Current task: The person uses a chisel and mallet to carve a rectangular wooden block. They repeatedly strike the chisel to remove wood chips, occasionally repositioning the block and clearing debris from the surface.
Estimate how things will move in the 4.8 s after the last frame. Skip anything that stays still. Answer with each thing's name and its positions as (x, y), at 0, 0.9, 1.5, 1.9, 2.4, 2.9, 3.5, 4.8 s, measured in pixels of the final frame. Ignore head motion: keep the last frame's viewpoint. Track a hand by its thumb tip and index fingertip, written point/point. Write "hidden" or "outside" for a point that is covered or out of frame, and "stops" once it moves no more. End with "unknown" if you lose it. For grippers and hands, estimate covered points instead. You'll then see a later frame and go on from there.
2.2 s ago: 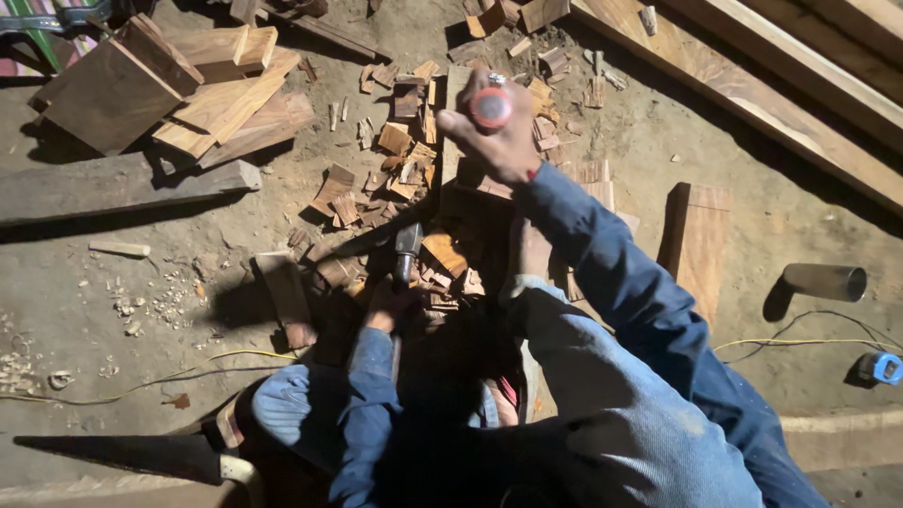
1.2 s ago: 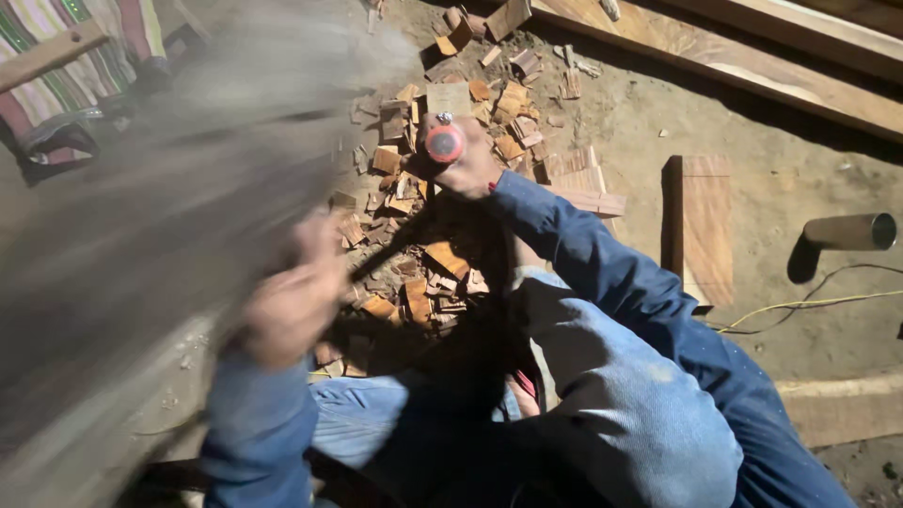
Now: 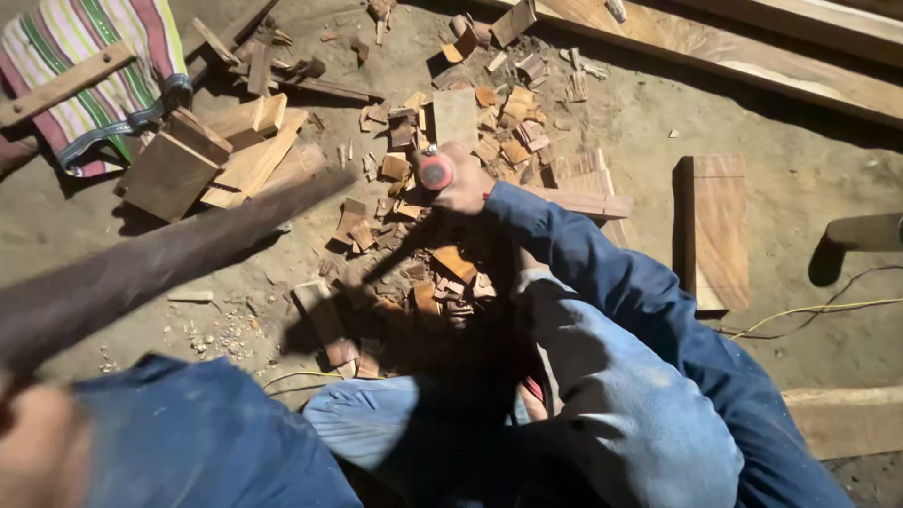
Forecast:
red-handled chisel: (435, 174) (455, 182) (454, 186) (451, 192) (463, 280) (517, 106) (480, 105) (483, 149)
steel adze hammer with wooden handle: (99, 289) (397, 198) (381, 222) (296, 209) (354, 223) (340, 293) (343, 327) (316, 271)
left hand: outside (408, 253)/(398, 233) (402, 261)/(391, 244) (391, 262)/(377, 255) (418, 263)/(408, 266) (412, 259)/(381, 239) (422, 280)/(410, 266) (409, 263)/(402, 245)
right hand: (424, 195)/(414, 153) (423, 202)/(413, 175) (429, 210)/(416, 183) (497, 250)/(483, 229) (458, 292)/(443, 277) (467, 111)/(492, 117) (432, 119)/(462, 123) (442, 170)/(474, 155)

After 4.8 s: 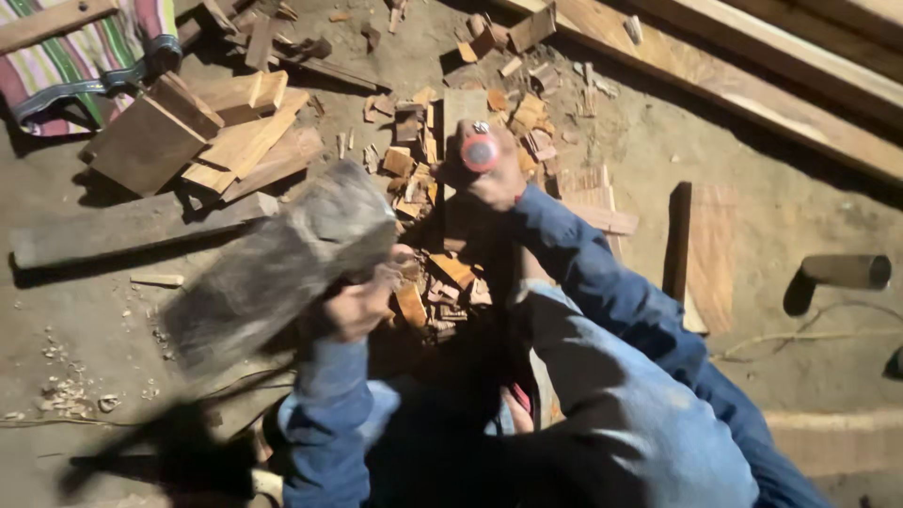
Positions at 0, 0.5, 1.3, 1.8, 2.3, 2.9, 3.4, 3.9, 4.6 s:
red-handled chisel: (480, 152) (464, 165) (451, 146) (455, 163) (464, 171) (463, 172) (461, 172) (486, 181) (466, 142)
steel adze hammer with wooden handle: (293, 261) (391, 157) (154, 82) (374, 163) (406, 180) (409, 186) (364, 204) (327, 265) (292, 311)
left hand: (393, 261)/(386, 241) (411, 212)/(400, 198) (345, 228)/(330, 225) (409, 229)/(394, 229) (419, 219)/(407, 215) (415, 233)/(403, 217) (413, 215)/(403, 193) (412, 249)/(394, 226) (389, 250)/(363, 239)
right hand: (437, 170)/(470, 158) (434, 170)/(425, 128) (435, 177)/(432, 146) (433, 190)/(430, 156) (439, 193)/(435, 165) (436, 194)/(438, 173) (440, 190)/(431, 172) (461, 214)/(462, 195) (425, 170)/(460, 163)

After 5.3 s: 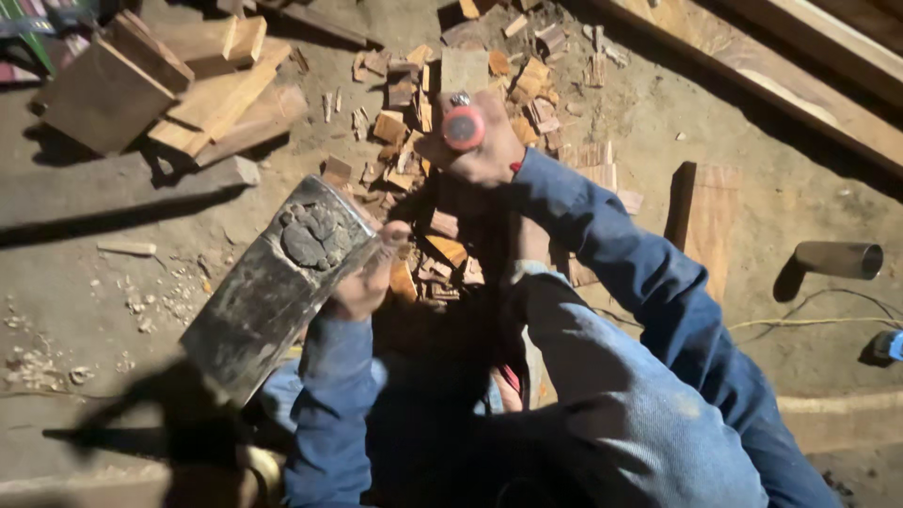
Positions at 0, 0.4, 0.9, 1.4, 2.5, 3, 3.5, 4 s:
red-handled chisel: (461, 128) (489, 140) (480, 153) hidden (543, 136) (533, 76) (497, 96) (500, 96)
steel adze hammer with wooden handle: (286, 279) (400, 139) (406, 160) (412, 172) (298, 297) (266, 316) (260, 322) (261, 330)
left hand: (404, 235)/(391, 218) (429, 190)/(411, 165) (418, 201)/(405, 174) (415, 218)/(405, 198) (394, 248)/(366, 229) (353, 254)/(342, 248) (348, 254)/(326, 243) (357, 262)/(330, 256)
right hand: (434, 138)/(454, 125) (472, 134)/(449, 103) (451, 152)/(434, 120) (436, 184)/(425, 148) (486, 167)/(484, 159) (513, 115)/(507, 81) (448, 108)/(476, 100) (449, 107)/(480, 107)

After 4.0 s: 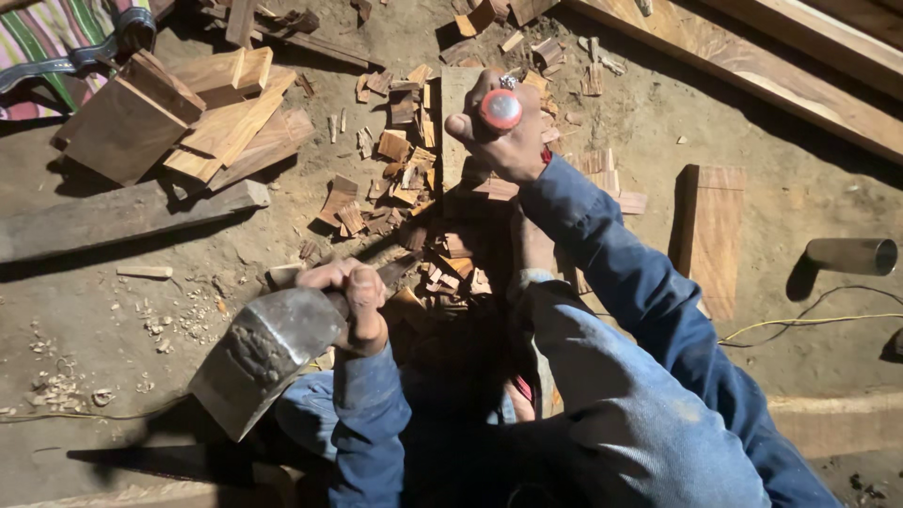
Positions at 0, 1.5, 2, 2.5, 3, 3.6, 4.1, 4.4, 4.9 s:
red-handled chisel: (501, 109) (448, 143) (452, 101) (479, 93) (482, 94) (487, 91) (483, 102) (478, 131) (470, 114)
steel adze hammer with wooden handle: (275, 347) (58, 166) (236, 229) (262, 337) (257, 330) (254, 330) (257, 330) (272, 319) (265, 317)
left hand: (367, 277)/(340, 272) outside (372, 233)/(356, 236) (362, 255)/(337, 267) (360, 250)/(333, 258) (360, 249)/(332, 256) (361, 249)/(333, 255) (378, 253)/(348, 246) (367, 253)/(338, 247)
right hand: (451, 122)/(482, 119) (424, 165)/(435, 145) (411, 117)/(434, 121) (425, 105)/(459, 110) (430, 107)/(462, 114) (431, 104)/(465, 109) (431, 112)/(469, 115) (432, 141)/(467, 139) (428, 130)/(460, 127)

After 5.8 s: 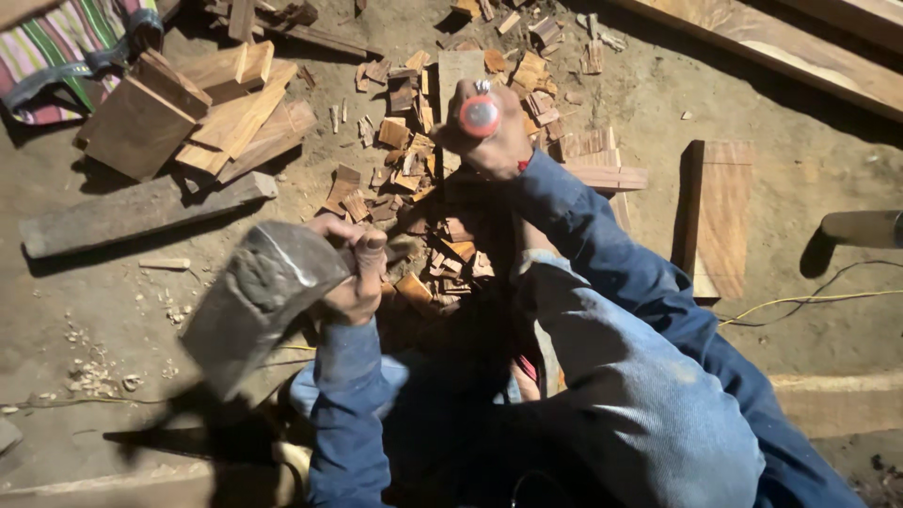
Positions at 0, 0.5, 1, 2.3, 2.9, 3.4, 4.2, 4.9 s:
red-handled chisel: (478, 116) (461, 124) (447, 131) (442, 147) (443, 156) (441, 166) (523, 50) (574, 127)
steel adze hammer with wooden handle: (268, 294) (389, 146) (159, 138) hidden (139, 183) (72, 184) (326, 229) (431, 276)
left hand: (375, 236)/(345, 227) (373, 190)/(366, 175) (112, 195)/(117, 164) unknown
right hand: (436, 132)/(468, 124) (436, 139)/(445, 109) (435, 153)/(428, 111) (428, 172)/(423, 127) (424, 176)/(415, 132) (425, 188)/(432, 168) (483, 53)/(495, 53) (529, 136)/(526, 107)

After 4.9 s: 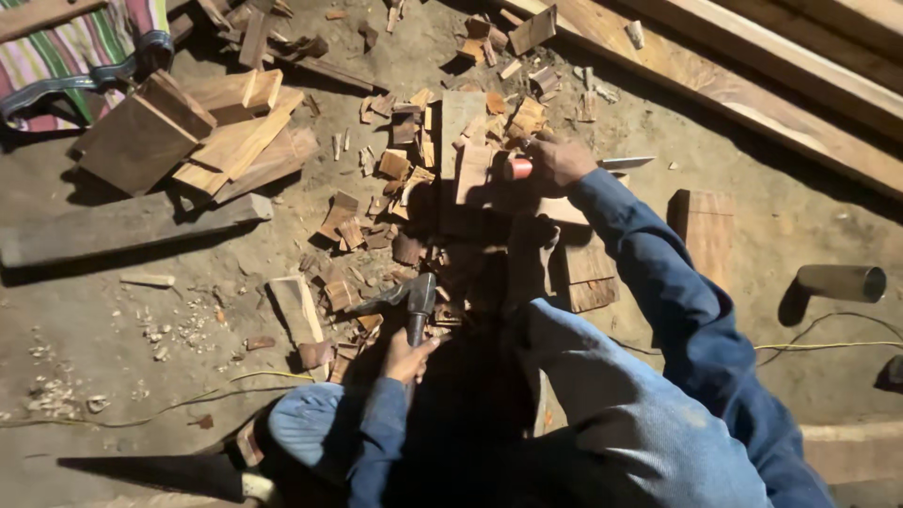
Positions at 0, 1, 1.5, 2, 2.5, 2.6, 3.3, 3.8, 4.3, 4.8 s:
red-handled chisel: (564, 167) (576, 184) (511, 121) (518, 135) (495, 148) (487, 152) (474, 172) (466, 185) (445, 177) (517, 109)
steel adze hammer with wooden handle: (418, 303) (426, 304) (426, 298) (427, 299) (425, 298) (420, 295) (394, 182) (389, 222) (257, 242) (264, 323)
left hand: (440, 338)/(428, 336) (449, 341)/(435, 340) (435, 303)/(429, 297) (437, 327)/(429, 324) (439, 328)/(430, 328) (437, 329)/(428, 329) (420, 244)/(399, 241) (411, 243)/(400, 249) (367, 249)/(362, 246) (381, 271)/(367, 266)
right hand: (521, 172)/(519, 145) (527, 181)/(523, 172) (481, 152)/(484, 124) (468, 143)/(492, 148) (443, 158)/(472, 159) (441, 163)/(471, 163) (430, 177)/(426, 145) (434, 199)/(435, 160) (421, 203)/(435, 181) (466, 130)/(484, 134)

